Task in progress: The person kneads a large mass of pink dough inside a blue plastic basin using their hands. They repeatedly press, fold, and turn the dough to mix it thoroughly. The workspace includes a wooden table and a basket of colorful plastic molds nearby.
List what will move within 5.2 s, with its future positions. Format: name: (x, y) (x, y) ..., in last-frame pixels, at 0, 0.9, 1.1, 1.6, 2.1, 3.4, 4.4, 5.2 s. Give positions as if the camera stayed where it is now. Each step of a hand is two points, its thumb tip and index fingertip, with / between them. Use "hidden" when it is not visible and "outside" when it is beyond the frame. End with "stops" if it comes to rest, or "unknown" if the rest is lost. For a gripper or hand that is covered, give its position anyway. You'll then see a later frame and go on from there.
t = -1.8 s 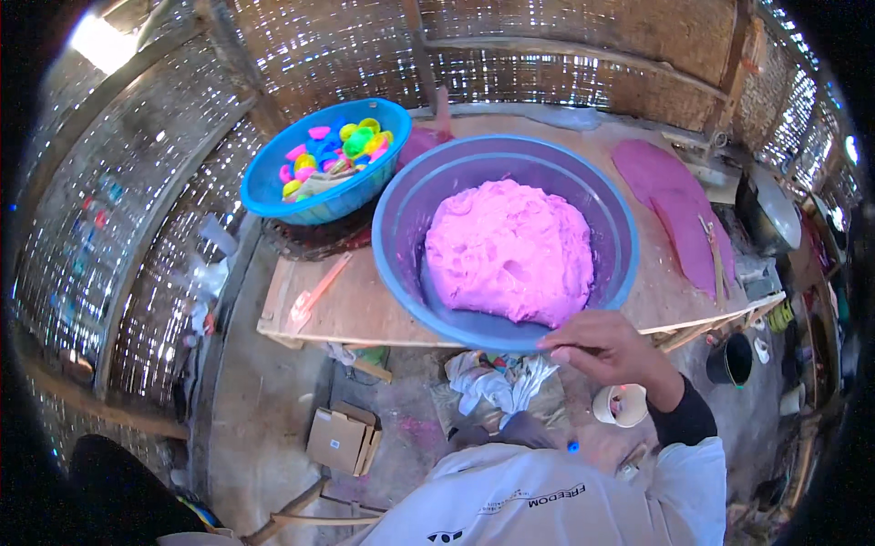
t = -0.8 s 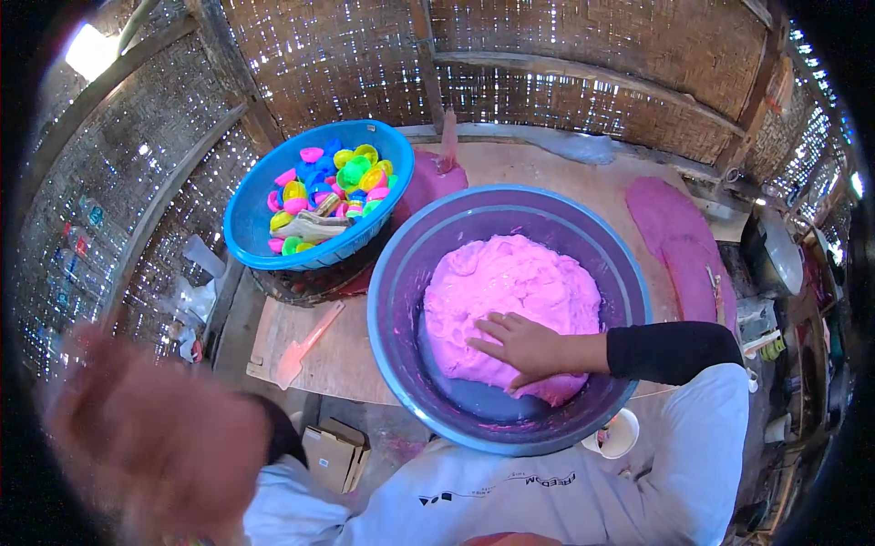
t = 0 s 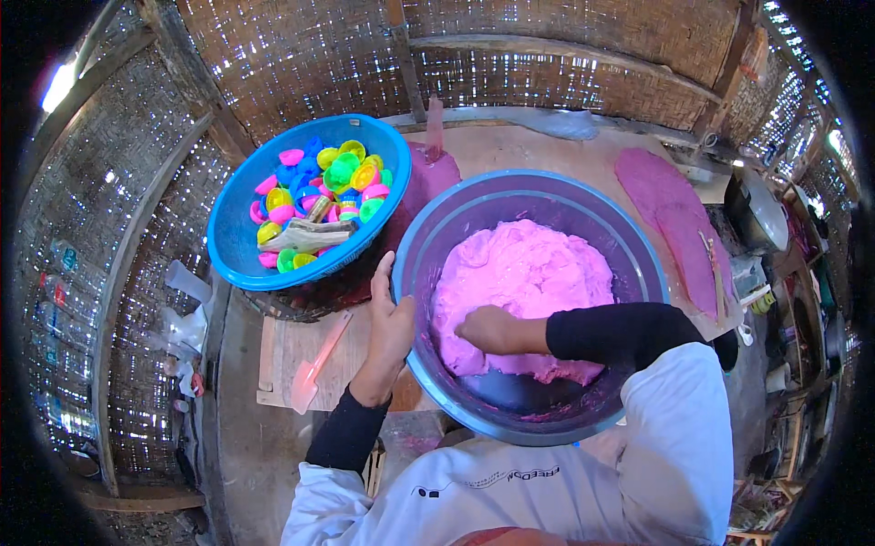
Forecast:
pink dough: (522, 298) (512, 312) (509, 311) (526, 301) (537, 305) (527, 321) stops
left hand: (410, 297)/(394, 257) (408, 301)/(400, 278) (409, 297)/(401, 276) (406, 292)/(399, 274) (411, 299)/(404, 274) (371, 299)/(373, 297) (401, 344)/(377, 330) (404, 341)/(374, 329)
right hand: (471, 338)/(468, 335) (460, 244)/(476, 250) (444, 270)/(452, 267) (483, 371)/(474, 337) (530, 362)/(530, 341) (524, 339)/(508, 335) (521, 299)/(508, 286) (521, 297)/(508, 288)

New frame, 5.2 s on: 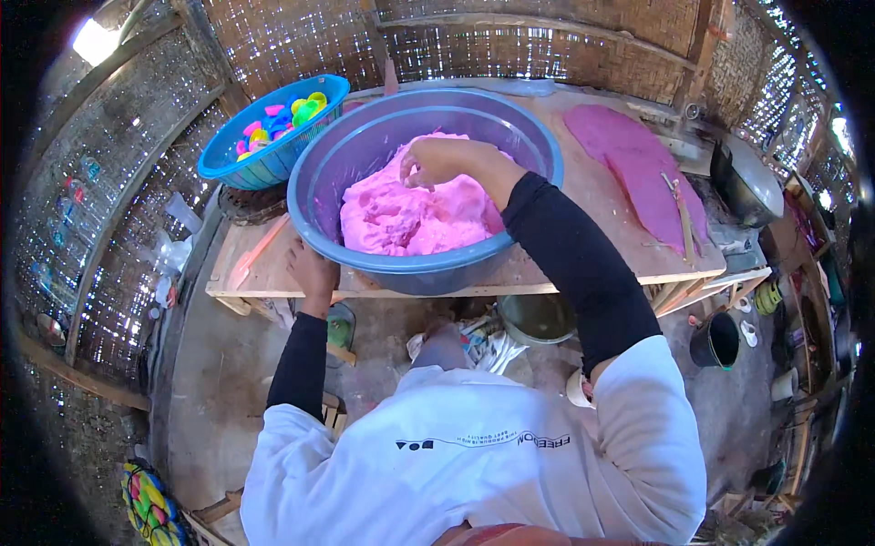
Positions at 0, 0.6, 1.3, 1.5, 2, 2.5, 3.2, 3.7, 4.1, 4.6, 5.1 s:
pink dough: (421, 205) (421, 205) (421, 205) (421, 205) (421, 205) (421, 205) (421, 205) (421, 205) (426, 197) (432, 210) (437, 193)
left hand: (330, 247)/(307, 234) (327, 247)/(306, 233) (328, 250)/(307, 234) (334, 256)/(322, 244) (327, 257)/(321, 246) (325, 260)/(310, 248) (326, 258)/(312, 247) (337, 257)/(325, 246) (338, 259)/(325, 246) (307, 248)/(307, 242) (358, 222)/(317, 206)

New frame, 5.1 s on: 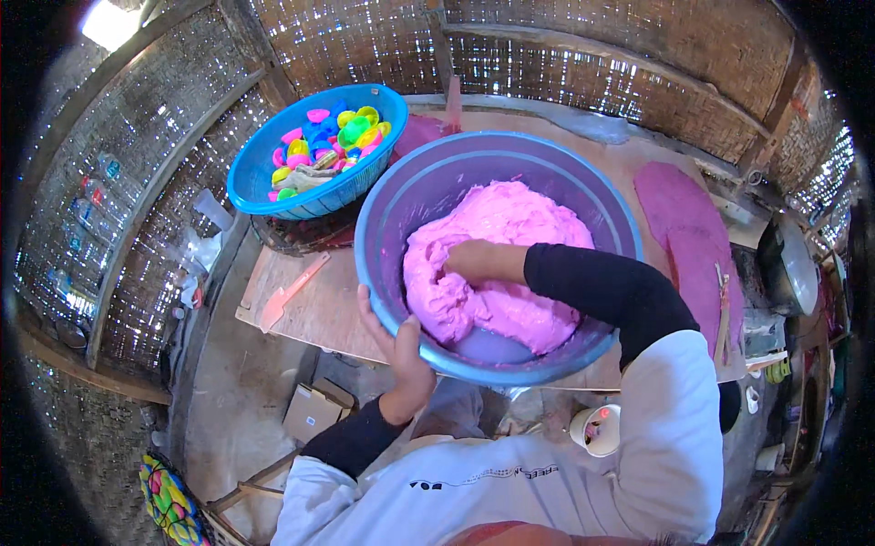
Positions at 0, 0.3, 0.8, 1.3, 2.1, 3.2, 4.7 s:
pink dough: (495, 263) (508, 237) (516, 231) (516, 239) (508, 228) (508, 246) (511, 226)
large blue-purple plastic basin: (498, 259) (514, 229) (520, 245) (517, 248) (514, 249) (517, 251) (516, 256)
left hand: (411, 321)/(365, 285) (431, 271)/(395, 233) (407, 217)/(374, 176) (421, 188)/(412, 160) (415, 182)/(411, 162) (400, 223)/(390, 209) (403, 204)/(400, 201)
right hand: (472, 283)/(453, 277) (484, 252)/(470, 247) (492, 277)/(476, 259) (530, 184)/(532, 194) (461, 241)/(483, 233) (466, 275)/(468, 264) (472, 284)/(482, 266)

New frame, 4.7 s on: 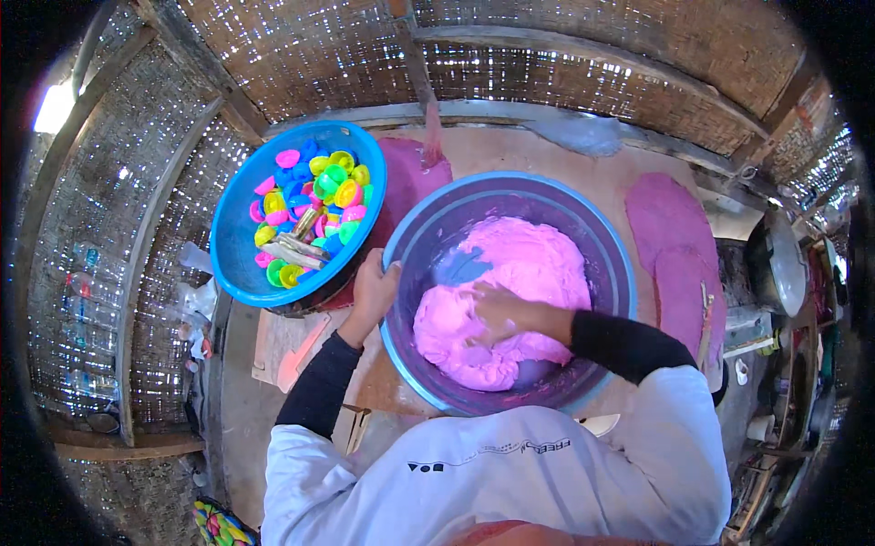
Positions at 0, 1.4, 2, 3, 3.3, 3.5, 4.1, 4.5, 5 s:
pink dough: (503, 300) (501, 304) (491, 316) (513, 314) (505, 313) (497, 305) (502, 304) (488, 297) (488, 303)
left hand: (395, 265)/(392, 260) (398, 275)/(394, 268) (399, 272)/(393, 270) (400, 275)/(395, 267) (399, 284)/(394, 274) (394, 283)/(387, 275) (410, 255)/(407, 243) (406, 350)/(394, 331) (388, 278)/(381, 275)
right hand: (469, 346)/(477, 319) (548, 240)/(556, 243) (467, 250)/(455, 245) (519, 347)/(509, 336) (485, 306)/(485, 303) (472, 288)/(470, 285) (493, 348)/(510, 339) (481, 308)/(478, 305) (486, 239)/(485, 243)

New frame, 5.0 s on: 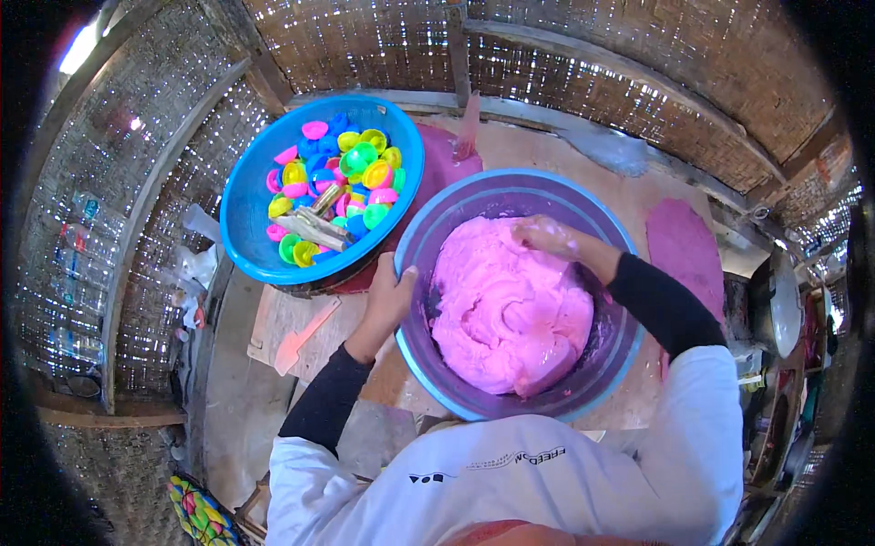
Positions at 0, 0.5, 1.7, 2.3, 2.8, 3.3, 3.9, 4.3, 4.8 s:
large blue-purple plastic basin: (518, 295) (517, 296) (521, 298) (520, 299) (520, 295) (520, 299) (521, 301) (534, 297) (537, 300)
left hand: (413, 267)/(404, 263) (409, 274)/(401, 270) (408, 273)/(403, 265) (410, 277)/(406, 281) (413, 277)/(408, 276) (408, 273)/(403, 272) (412, 280)/(407, 276) (429, 336)/(419, 326) (428, 261)/(421, 251)
right hand: (516, 241)/(513, 245) (447, 256)/(447, 264) (462, 307)/(463, 307) (551, 246)/(537, 235) (466, 260)/(452, 253) (477, 359)/(468, 329) (500, 313)/(489, 300) (489, 301)/(485, 297) (572, 241)/(568, 247)

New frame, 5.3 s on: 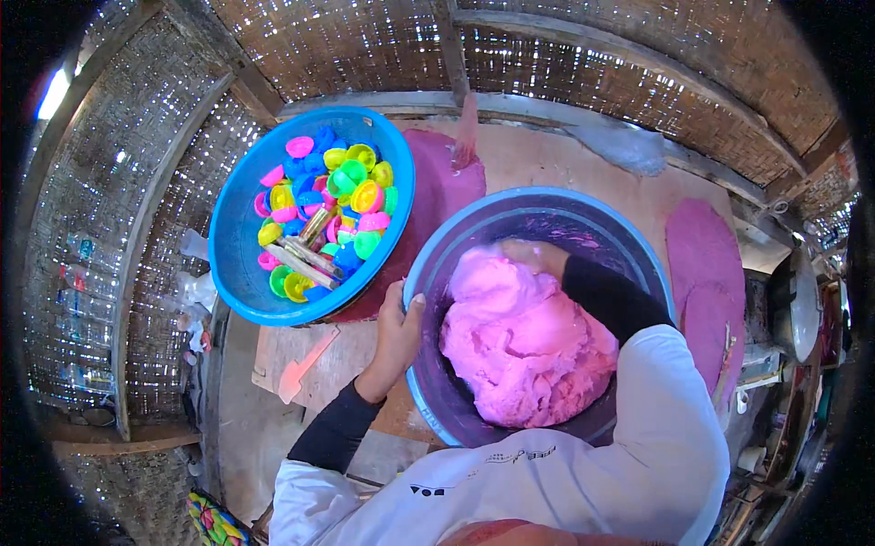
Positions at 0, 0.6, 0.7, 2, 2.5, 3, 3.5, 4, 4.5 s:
pink dough: (524, 339) (545, 350) (548, 350) (532, 336) (525, 331) (529, 331) (527, 338) (531, 349) (545, 346)
right hand: (493, 259)/(486, 265) (525, 408)/(507, 371) (536, 410)/(519, 376) (548, 359)/(517, 335) (494, 290)/(493, 289) (574, 289)/(572, 274) (518, 268)/(504, 254) (455, 366)/(452, 345) (558, 384)/(535, 368)

